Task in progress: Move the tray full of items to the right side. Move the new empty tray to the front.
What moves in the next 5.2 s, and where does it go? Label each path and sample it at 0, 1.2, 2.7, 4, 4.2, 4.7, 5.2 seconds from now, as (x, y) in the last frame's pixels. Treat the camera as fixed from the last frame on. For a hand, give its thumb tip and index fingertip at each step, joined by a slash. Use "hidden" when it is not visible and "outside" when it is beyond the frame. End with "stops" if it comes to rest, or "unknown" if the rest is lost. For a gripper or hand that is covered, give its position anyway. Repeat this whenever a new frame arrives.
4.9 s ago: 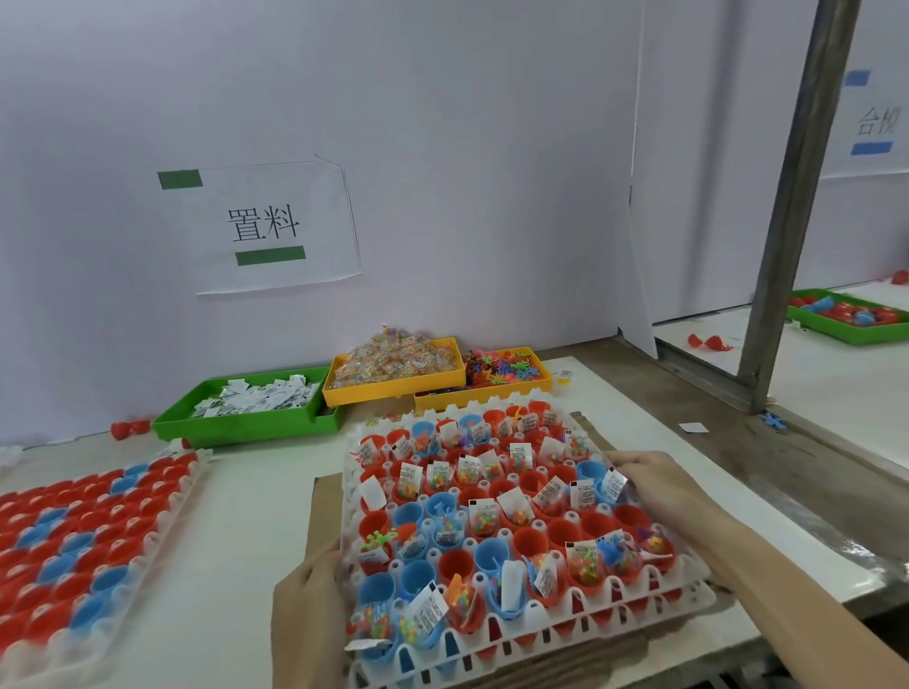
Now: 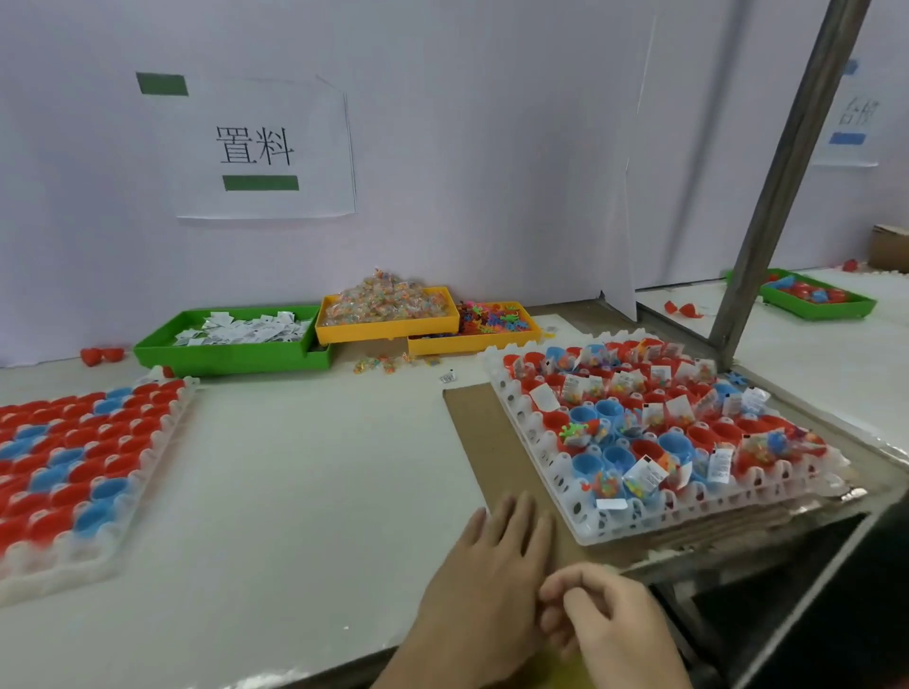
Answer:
white tray of filled red and blue cups: hidden (662, 455) (766, 427) (610, 358) stops
brown cardboard sheet: hidden (501, 492) (609, 450) (557, 382) stops
white tray of empty red and blue cups: (68, 472) (68, 472) (68, 472) (68, 472) (68, 472) (68, 472) outside

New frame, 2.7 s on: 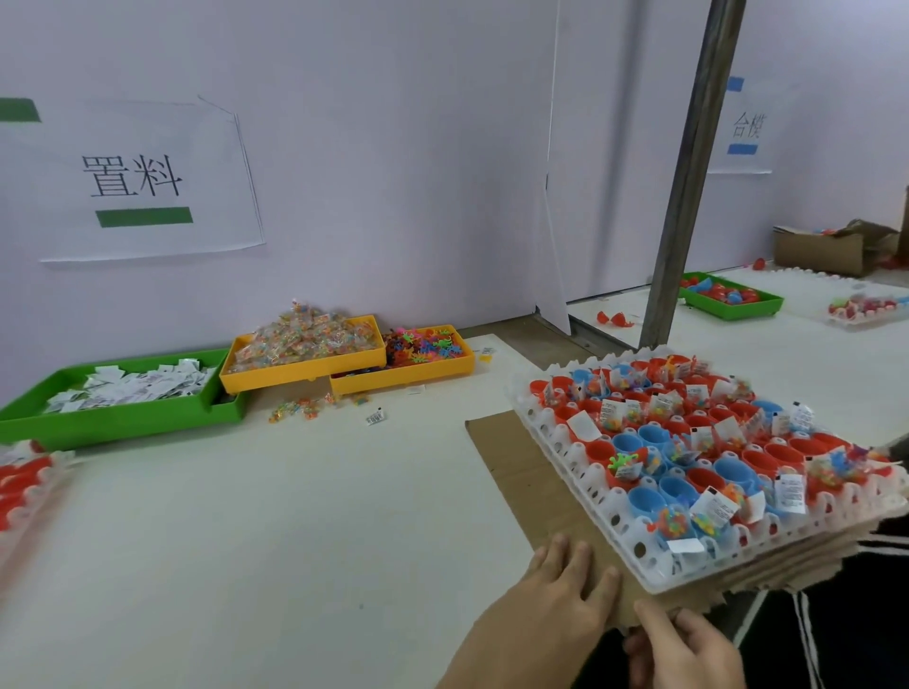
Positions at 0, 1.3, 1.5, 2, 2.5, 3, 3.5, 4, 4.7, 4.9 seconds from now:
white tray of filled red and blue cups: (692, 445) (553, 390) stops
brown cardboard sheet: (537, 490) (493, 424) stops
white tray of empty red and blue cups: (20, 490) (20, 490) (20, 490) (20, 490) outside outside (125, 516) (257, 501) (332, 484) (332, 484)
left hand: (589, 604)/(610, 550) (232, 509)/(246, 512) (129, 519)/(148, 521) outside outside (5, 477)/(11, 458) outside (86, 465)/(94, 504) (149, 460)/(177, 455) (154, 464)/(179, 454)
right hand: (617, 595)/(613, 627) (255, 513)/(220, 512) (104, 472)/(71, 476) (53, 521)/(45, 535) (23, 523)/(35, 540) (118, 496)/(99, 520) (280, 464)/(268, 488) (396, 450)/(388, 472) (428, 361)/(425, 368) (413, 349)/(408, 345)

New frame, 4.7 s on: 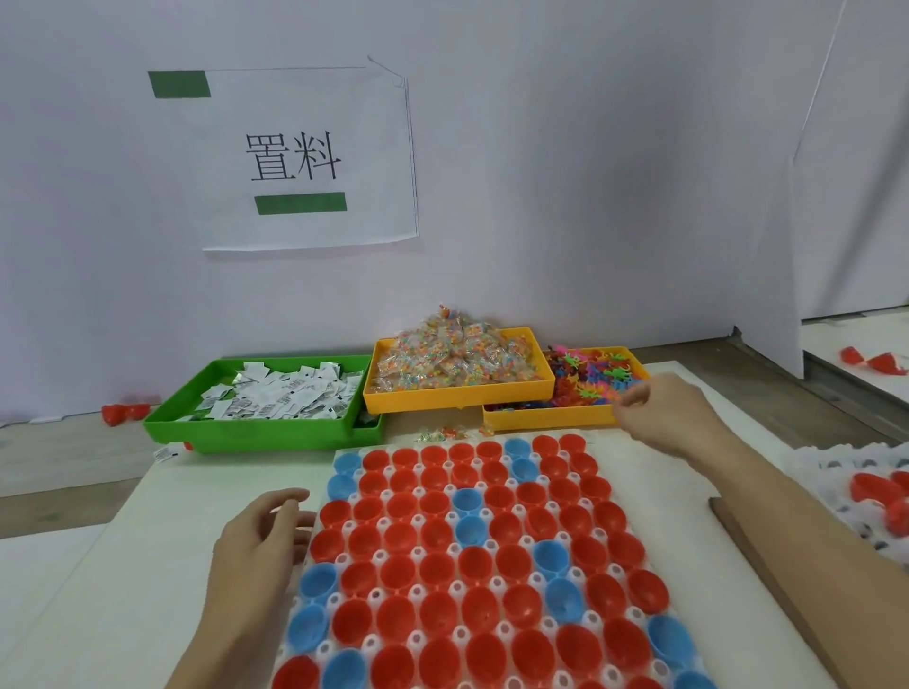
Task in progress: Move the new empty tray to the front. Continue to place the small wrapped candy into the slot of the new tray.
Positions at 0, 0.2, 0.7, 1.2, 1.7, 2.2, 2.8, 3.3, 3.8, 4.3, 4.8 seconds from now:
small red plastic toy: hidden hidden (569, 377) (552, 396) (578, 432) (589, 455) (589, 453) (588, 452) hidden hidden hidden
small clear-wrapped candy: hidden hidden hidden hidden hidden hidden hidden hidden hidden (485, 355) (536, 363)
left hand: (291, 503)/(319, 499) (295, 506)/(321, 499) (298, 509)/(322, 499) (313, 512)/(341, 516) (311, 520)/(333, 513) (309, 520)/(332, 515) (321, 522)/(332, 516) (318, 518)/(332, 515) (288, 509)/(320, 512) stops
right hand: (619, 408)/(611, 416) (586, 382)/(578, 374) (582, 375)/(568, 369) (558, 390)/(546, 374) (583, 426)/(577, 422) (588, 445)/(577, 441) (586, 443)/(573, 438) (589, 440)/(576, 439) (506, 369)/(496, 364) (490, 366)/(484, 361) (542, 352)/(542, 354)

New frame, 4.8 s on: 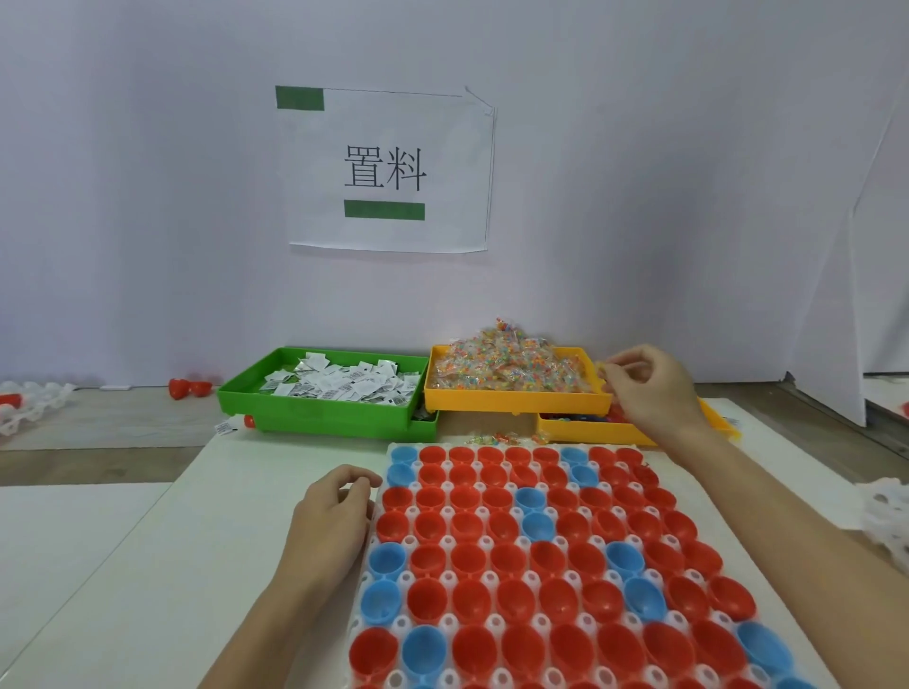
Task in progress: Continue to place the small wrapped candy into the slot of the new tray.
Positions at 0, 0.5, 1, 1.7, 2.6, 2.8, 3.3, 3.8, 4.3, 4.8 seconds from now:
small clear-wrapped candy: (601, 372) (651, 459) (644, 478) (645, 476) (645, 476) (645, 476) (645, 476) hidden hidden hidden
small white paper packet: hidden hidden hidden hidden hidden hidden (380, 379) (506, 391) (584, 436) (586, 439)
left hand: (358, 479)/(387, 487) (359, 479)/(392, 491) (362, 476)/(395, 492) (345, 458)/(364, 459) (396, 394)/(388, 394) (389, 400)/(381, 399) (386, 380)/(384, 378) (522, 390)/(506, 384) (597, 437)/(585, 425) (602, 447)/(576, 425)
right hand: (607, 362)/(607, 364) (649, 446)/(652, 439) (637, 458)/(629, 457) (651, 438)/(645, 440) (669, 426)/(651, 423) (667, 429)/(651, 425) (661, 428)/(645, 423) (617, 409)/(609, 400) (588, 447)/(569, 442) (587, 450)/(566, 445)

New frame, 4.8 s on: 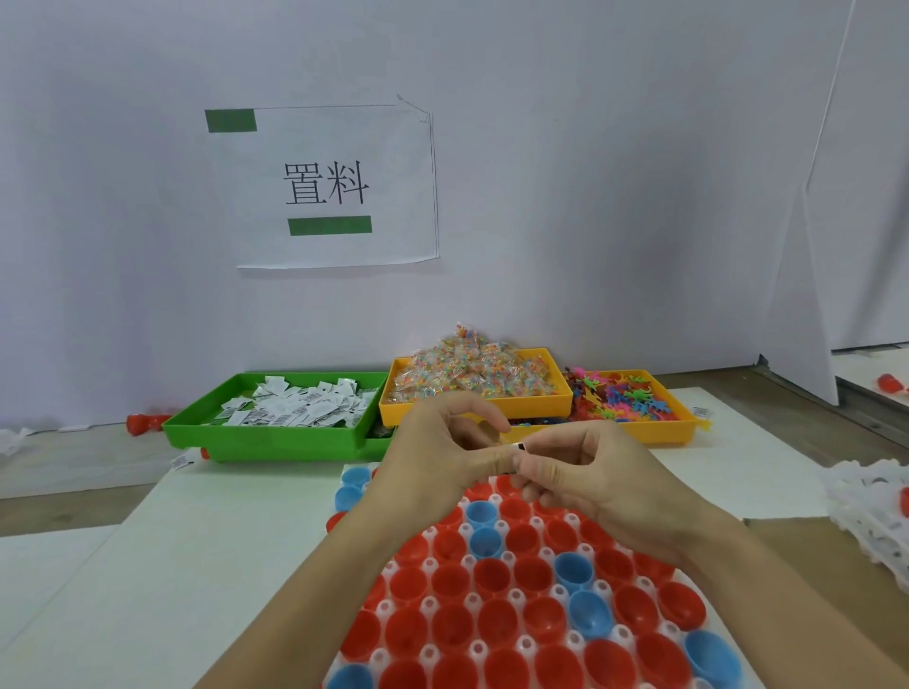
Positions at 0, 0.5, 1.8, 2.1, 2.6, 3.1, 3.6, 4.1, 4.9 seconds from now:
small white paper packet: (518, 449) (524, 446) (510, 467) (513, 455) (536, 443) (606, 459) (602, 475) stops
left hand: (535, 456)/(511, 434) (534, 459)/(515, 432) (519, 464)/(504, 462) (522, 461)/(511, 453) (506, 456)/(516, 454) (382, 387)/(384, 377) (379, 385)/(389, 380) (373, 387)/(387, 379) (359, 385)/(387, 378)
right hand: (515, 461)/(499, 456) (516, 460)/(528, 466) (506, 456)/(507, 459) (514, 447)/(511, 447) (542, 434)/(541, 433) (603, 453)/(600, 455) (607, 463)/(593, 467) (597, 464)/(596, 465) (603, 459)/(591, 461)

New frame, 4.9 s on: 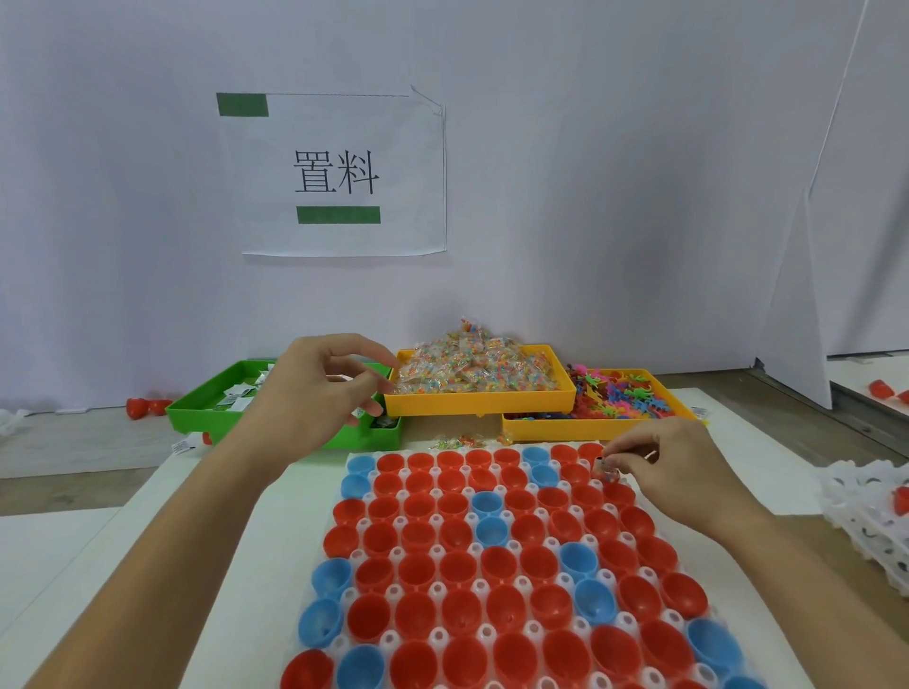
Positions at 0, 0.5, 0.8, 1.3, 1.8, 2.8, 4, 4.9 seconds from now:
small yellow plastic toy: hidden hidden hidden hidden (612, 390) (576, 463) (583, 464) (583, 464)
left hand: (371, 374)/(400, 367) (322, 453)/(346, 442) (299, 470)/(327, 470) (304, 471)/(331, 476) (304, 472)/(331, 475) (298, 470)/(329, 471) (308, 471)/(332, 472) (306, 471)/(331, 472)
right hand: (606, 454)/(594, 455) (667, 427)/(644, 414) (665, 408)/(639, 401) (610, 404)/(602, 400) (608, 380)/(608, 384) (573, 448)/(567, 454) (480, 387)/(500, 386) (478, 382)/(493, 376)

